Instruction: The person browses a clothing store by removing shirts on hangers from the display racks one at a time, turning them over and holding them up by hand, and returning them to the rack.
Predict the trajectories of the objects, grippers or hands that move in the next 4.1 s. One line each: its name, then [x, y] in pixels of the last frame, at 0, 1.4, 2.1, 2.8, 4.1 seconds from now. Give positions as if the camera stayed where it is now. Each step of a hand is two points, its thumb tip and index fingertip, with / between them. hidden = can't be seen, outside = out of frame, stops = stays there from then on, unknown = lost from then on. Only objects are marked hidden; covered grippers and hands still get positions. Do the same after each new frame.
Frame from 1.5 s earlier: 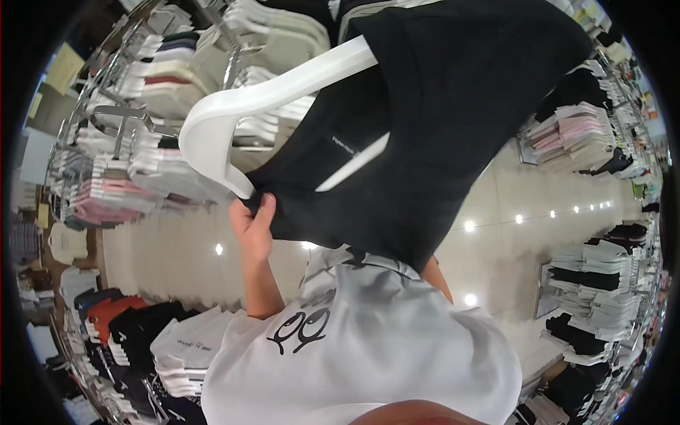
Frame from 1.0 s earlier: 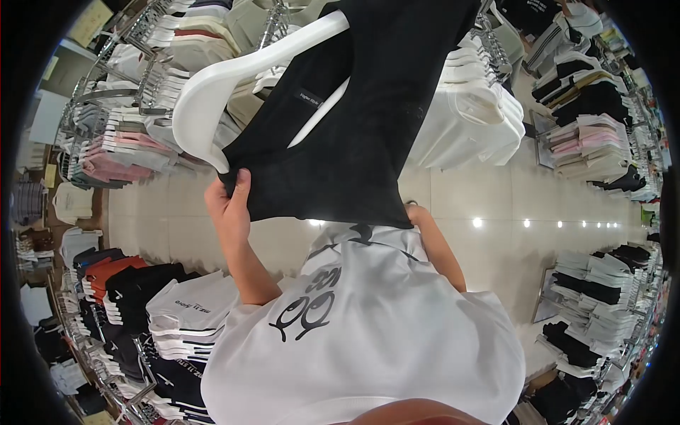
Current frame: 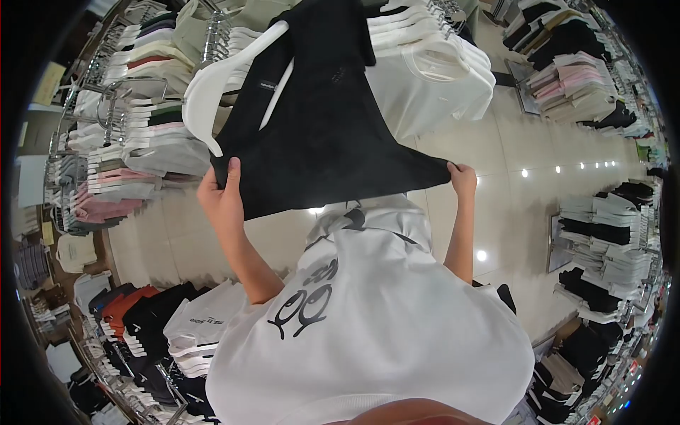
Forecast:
black T-shirt on white hanger: [319, 127] [337, 131] [340, 134] [365, 145] [355, 151]
left hand: [234, 158]/[234, 163] [270, 176]/[261, 143] [237, 200]/[236, 183] [343, 170]/[344, 156] [334, 160]/[328, 152]
right hand: [447, 167]/[454, 175] [451, 92]/[462, 75] [440, 115]/[446, 100] [375, 138]/[370, 122] [431, 127]/[456, 96]

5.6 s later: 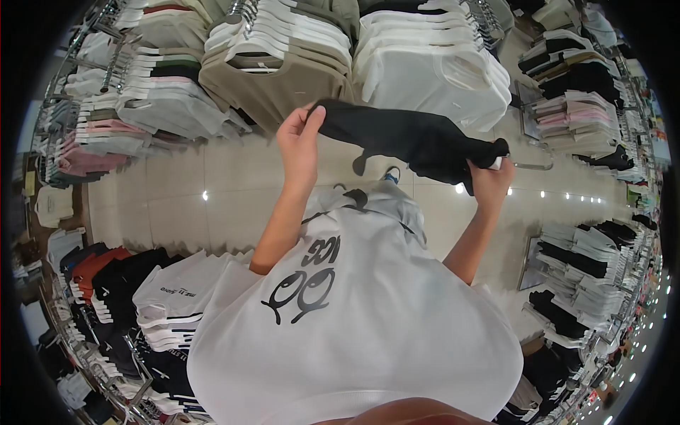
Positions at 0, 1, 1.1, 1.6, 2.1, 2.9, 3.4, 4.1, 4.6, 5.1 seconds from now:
black T-shirt on white hanger: [414, 138] [417, 143] [420, 150] [518, 186] [493, 187] [560, 113] [534, 74] [485, 38] [465, 28] [435, 17]
left hand: [326, 108]/[322, 127] [306, 96]/[293, 87] [388, 153]/[381, 124] [419, 233]/[432, 219] [469, 171]/[480, 151] [530, 91]/[524, 68] [507, 86]/[497, 66] [507, 86]/[497, 70] [532, 62]/[527, 64] [425, 1]/outside
right hand: [468, 154]/[478, 149] [458, 152]/[471, 141] [460, 153]/[469, 136] [545, 122]/[552, 118] [551, 138]/[556, 134] [580, 106]/[579, 97] [555, 75]/[549, 68] [500, 33]/[494, 26] [479, 28]/[475, 20] [470, 31]/[472, 28]

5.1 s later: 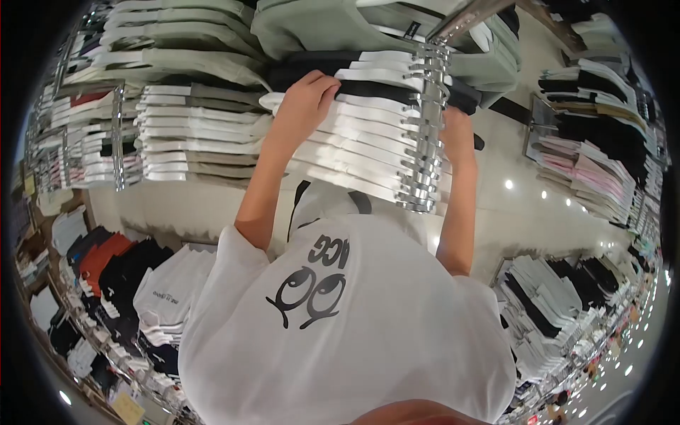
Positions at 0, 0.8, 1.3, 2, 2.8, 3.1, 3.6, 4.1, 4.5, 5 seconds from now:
black T-shirt on white hanger: [372, 91] [333, 103] [364, 91] [378, 96] [388, 97] [424, 118] [442, 131] [442, 131] [445, 135] [439, 142]
black T-shirt on white hanger: [335, 73] [335, 73] [335, 73] [335, 73] [335, 73] [439, 108] [432, 104] [429, 102] [434, 105] [431, 99]
left hand: [336, 91]/[337, 84] [282, 94]/[282, 79] [342, 88]/[344, 75] [333, 79]/[329, 80] [328, 87]/[328, 83] [355, 97]/[357, 87] [479, 207]/[483, 177] [453, 202]/[456, 158] [466, 182]/[464, 148] [456, 184]/[452, 158]
right hand: [426, 119]/[434, 108] [432, 123]/[435, 117] [446, 132]/[447, 124] [454, 137]/[452, 134] [449, 131]/[453, 130] [456, 130]/[465, 125] [459, 128]/[462, 116] [465, 109]/[466, 99] [464, 123]/[467, 109] [466, 115]/[469, 101]

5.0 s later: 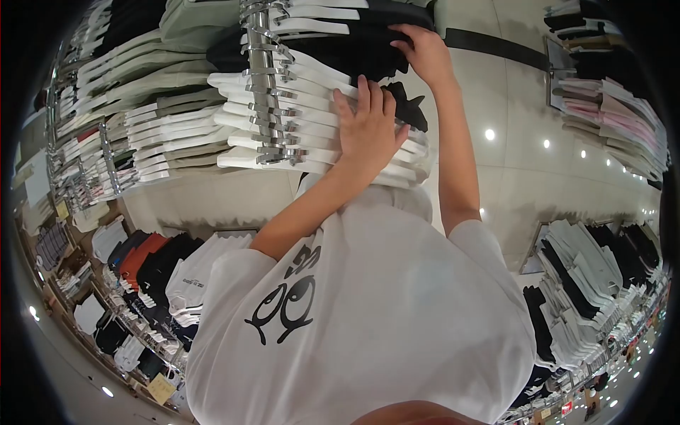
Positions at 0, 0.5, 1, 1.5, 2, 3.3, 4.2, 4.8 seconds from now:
black T-shirt on white hanger: [356, 40] [360, 42] [360, 57] [369, 39] [362, 36] [363, 47] stops
dark gray T-shirt on white hanger: [374, 8] [374, 8] [374, 8] [374, 8] [380, 14] [371, 39] [533, 234] [455, 255]
left hand: [402, 125]/[383, 95] [403, 132]/[385, 100] [405, 129]/[387, 100] [399, 130]/[385, 101] [399, 131]/[383, 101] [403, 111]/[383, 87] [416, 102]/[402, 67] [404, 196]/[414, 184]
right hand: [395, 42]/[393, 25] [387, 47]/[391, 33] [389, 80]/[390, 64] [401, 45]/[401, 33] [401, 40]/[402, 28] [360, 42]/[371, 29] [563, 254]/[573, 242] [521, 253]/[528, 234]

